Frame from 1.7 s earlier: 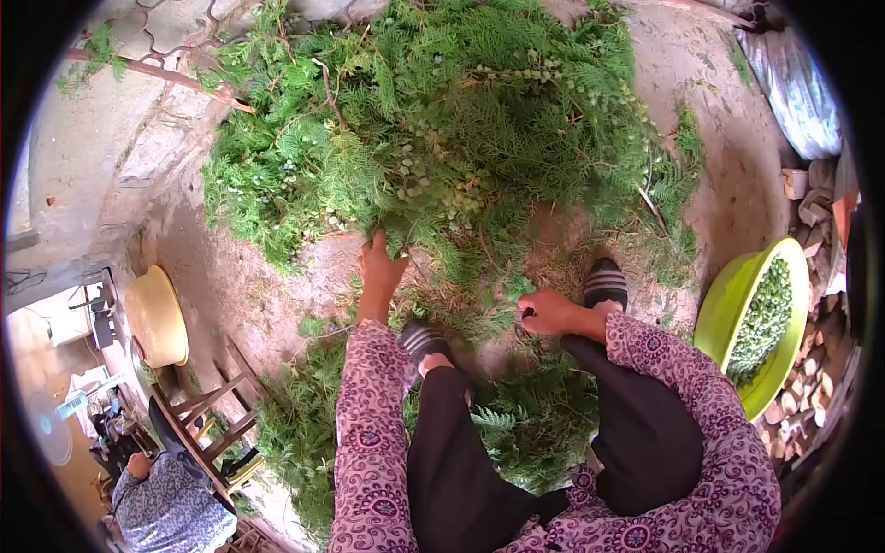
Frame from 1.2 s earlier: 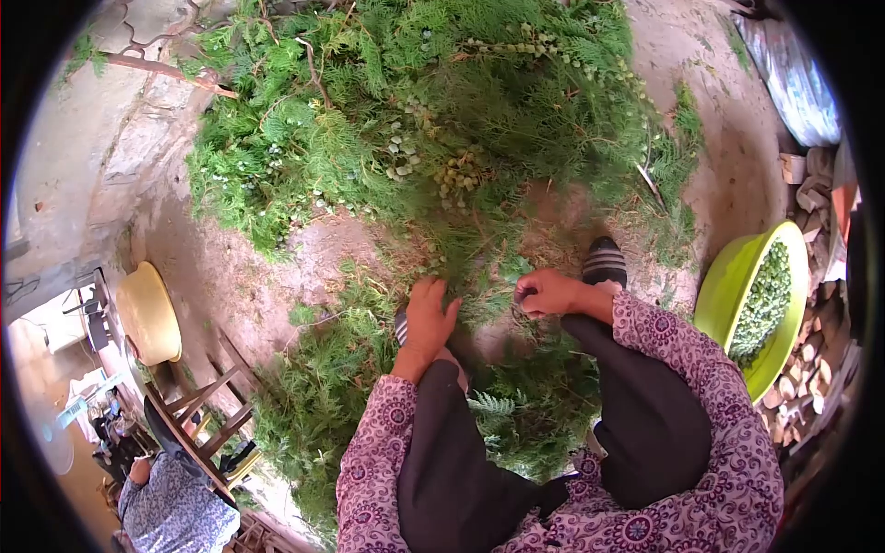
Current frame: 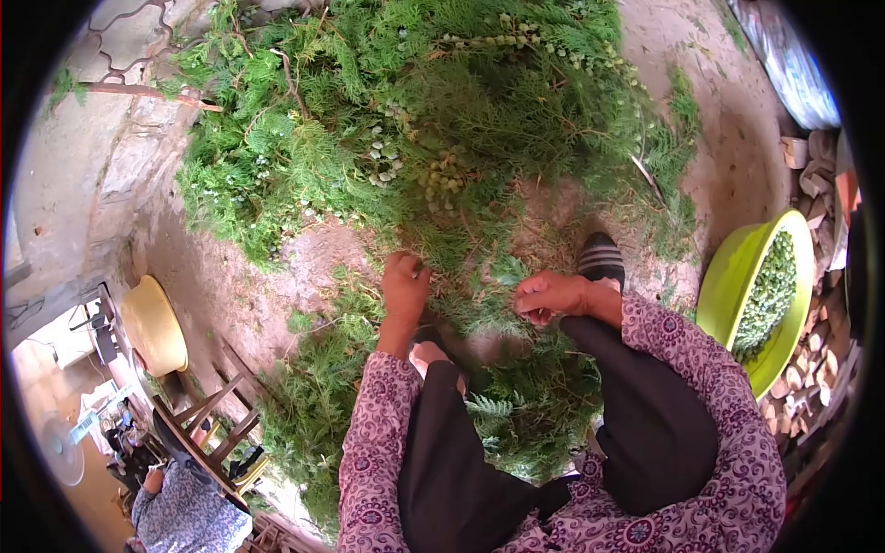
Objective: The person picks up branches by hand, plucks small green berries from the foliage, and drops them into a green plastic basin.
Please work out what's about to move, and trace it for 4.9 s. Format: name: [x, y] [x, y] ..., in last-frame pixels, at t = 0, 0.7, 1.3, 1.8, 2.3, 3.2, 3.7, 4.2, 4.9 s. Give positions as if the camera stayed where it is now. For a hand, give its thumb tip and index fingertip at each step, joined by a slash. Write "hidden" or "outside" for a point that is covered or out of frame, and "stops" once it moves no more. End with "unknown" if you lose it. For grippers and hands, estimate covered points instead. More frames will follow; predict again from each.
left hand: [424, 271]/[422, 263] [421, 288]/[415, 272] [426, 282]/[421, 271] [426, 283]/[418, 271] [428, 284]/[419, 275] [497, 294]/[493, 273] [403, 244]/[397, 236] [507, 285]/[506, 260] [442, 238]/[428, 217]
right hand: [518, 308]/[520, 313] [508, 299]/[511, 308] [511, 296]/[513, 305] [512, 293]/[514, 303] [512, 292]/[514, 302] [518, 273]/[512, 284] [517, 286]/[516, 296] [524, 267]/[516, 273] [519, 281]/[517, 286]

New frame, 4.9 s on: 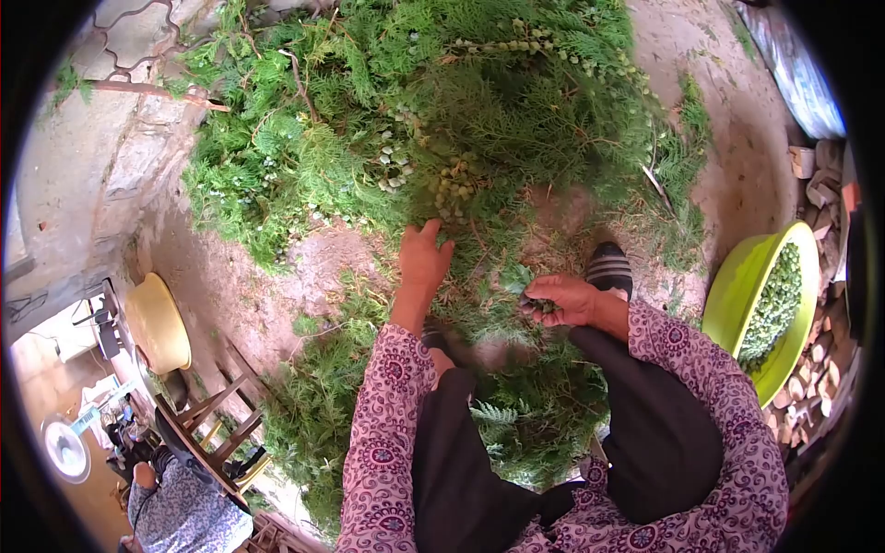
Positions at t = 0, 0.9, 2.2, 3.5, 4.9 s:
small green conifer sprig: [467, 263] [473, 279] [467, 325] hidden hidden
left hand: [452, 245]/[437, 224] [469, 290]/[469, 277] [457, 310]/[458, 300] [473, 262]/[467, 253] [428, 263]/[422, 254]

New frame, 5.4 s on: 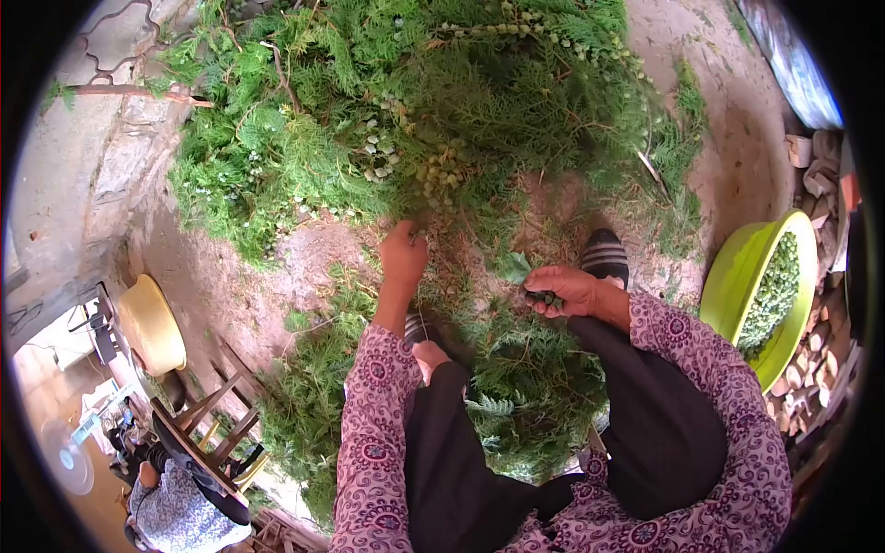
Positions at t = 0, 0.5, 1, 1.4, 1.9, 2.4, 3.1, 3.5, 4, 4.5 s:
feathery green conifer branch: hidden hidden hidden hidden hidden hidden [561, 134] [705, 446] [426, 549] outside
handful of small green berries: [544, 296] [544, 295] [545, 295] [551, 285] [681, 254] hidden hidden hidden hidden hidden
left hand: [419, 235]/[413, 223] [428, 248]/[426, 239] [444, 237]/[440, 225] [546, 310]/[555, 287] [527, 336]/[534, 310] [522, 344]/[524, 323] [508, 367]/[510, 347] outside outside outside

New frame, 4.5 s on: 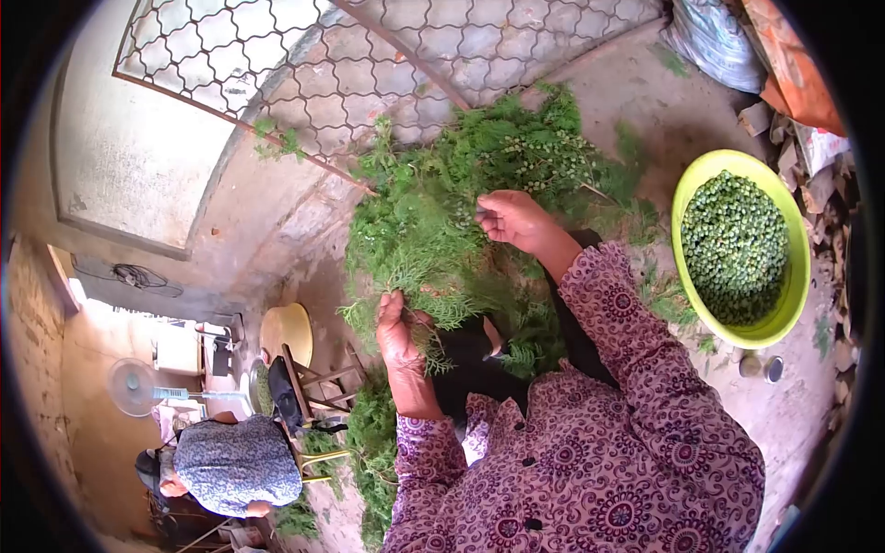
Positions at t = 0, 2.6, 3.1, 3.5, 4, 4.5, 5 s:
feathery green conifer branch: [422, 283] hidden [398, 466] [385, 468] [389, 439] [389, 439] hidden
left hand: [398, 293]/[391, 294] [409, 462]/[391, 455] [444, 471]/[420, 466] [450, 494]/[422, 489] [444, 497]/[423, 491] [411, 453]/[399, 448] [387, 302]/[373, 290]
right hand: [481, 199]/[481, 205] [485, 232]/[486, 242] [488, 237]/[492, 245] [481, 246]/[483, 251] [517, 198]/[511, 207] [536, 177]/[528, 189] [592, 160]/[583, 169]

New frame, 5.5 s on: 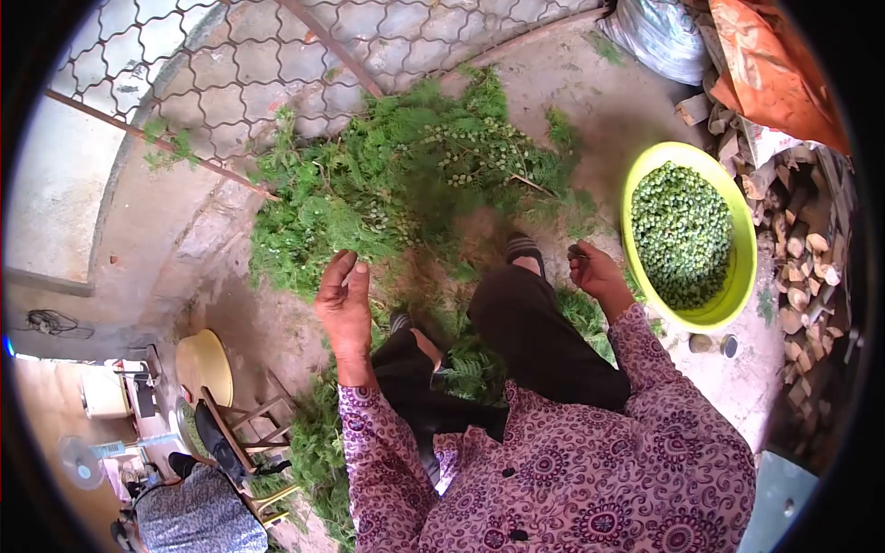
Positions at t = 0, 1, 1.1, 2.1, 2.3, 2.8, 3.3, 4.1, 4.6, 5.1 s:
long conifer branch with green berries: [474, 149] [479, 156] [477, 155] [402, 200] [399, 247] [428, 278] [430, 259] [435, 255] [442, 247] [431, 249]
left hand: [363, 267]/[354, 256] [401, 280]/[390, 264] [401, 282]/[390, 266] [399, 277]/[384, 259] [416, 279]/[392, 255] [375, 245]/[376, 241] [371, 223]/[375, 221] [388, 207]/[394, 204] [416, 223]/[403, 217] [421, 224]/[418, 231]
right hand: [580, 240]/[576, 248] [556, 216]/[573, 198] [556, 216]/[573, 198] [449, 182]/[461, 192] [392, 227]/[405, 238] [400, 215]/[410, 237] [432, 157]/[439, 174] [409, 207]/[411, 180] [410, 200]/[421, 186] [387, 205]/[397, 193]

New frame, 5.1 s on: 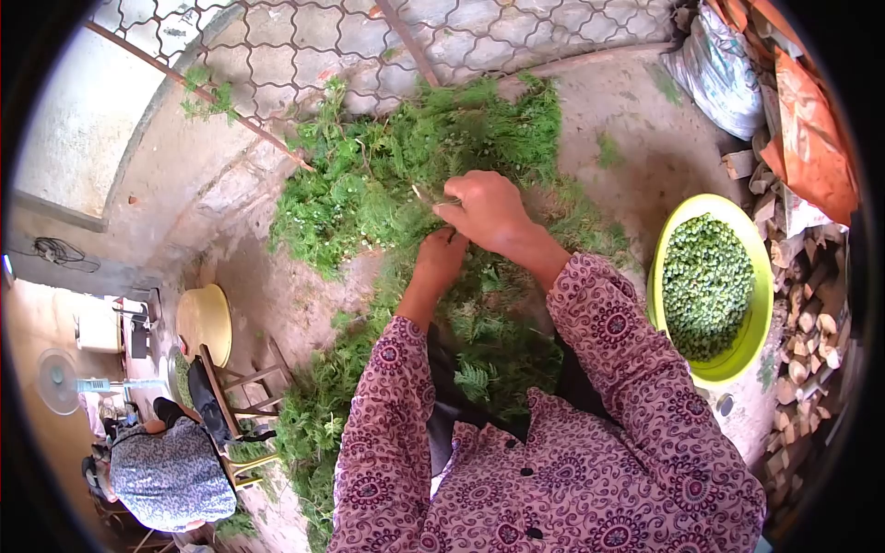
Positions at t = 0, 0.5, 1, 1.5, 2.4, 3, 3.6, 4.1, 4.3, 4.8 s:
long conifer branch with green berries: [467, 256] [425, 220] [406, 224] [406, 226] [404, 224] [406, 227] [404, 232] [409, 228] [409, 227] [397, 225]
handful of small green berries: hidden hidden hidden hidden [420, 232] [426, 228] [424, 219] [428, 220] stops
left hand: [467, 232]/[461, 237] [408, 200]/[418, 210] [397, 203]/[408, 214] [403, 206]/[415, 217] [397, 203]/[412, 218] [407, 205]/[420, 216] [385, 207]/[400, 216] [388, 203]/[403, 212] [389, 203]/[404, 213] [376, 205]/[390, 212]
right hand: [442, 210]/[454, 198] [443, 200]/[446, 182] [423, 228]/[429, 211] [421, 229]/[430, 227] [420, 247]/[431, 221] [421, 241]/[426, 224] [427, 205]/[422, 207] [428, 244]/[442, 222] [425, 247]/[437, 229] [428, 200]/[422, 209]

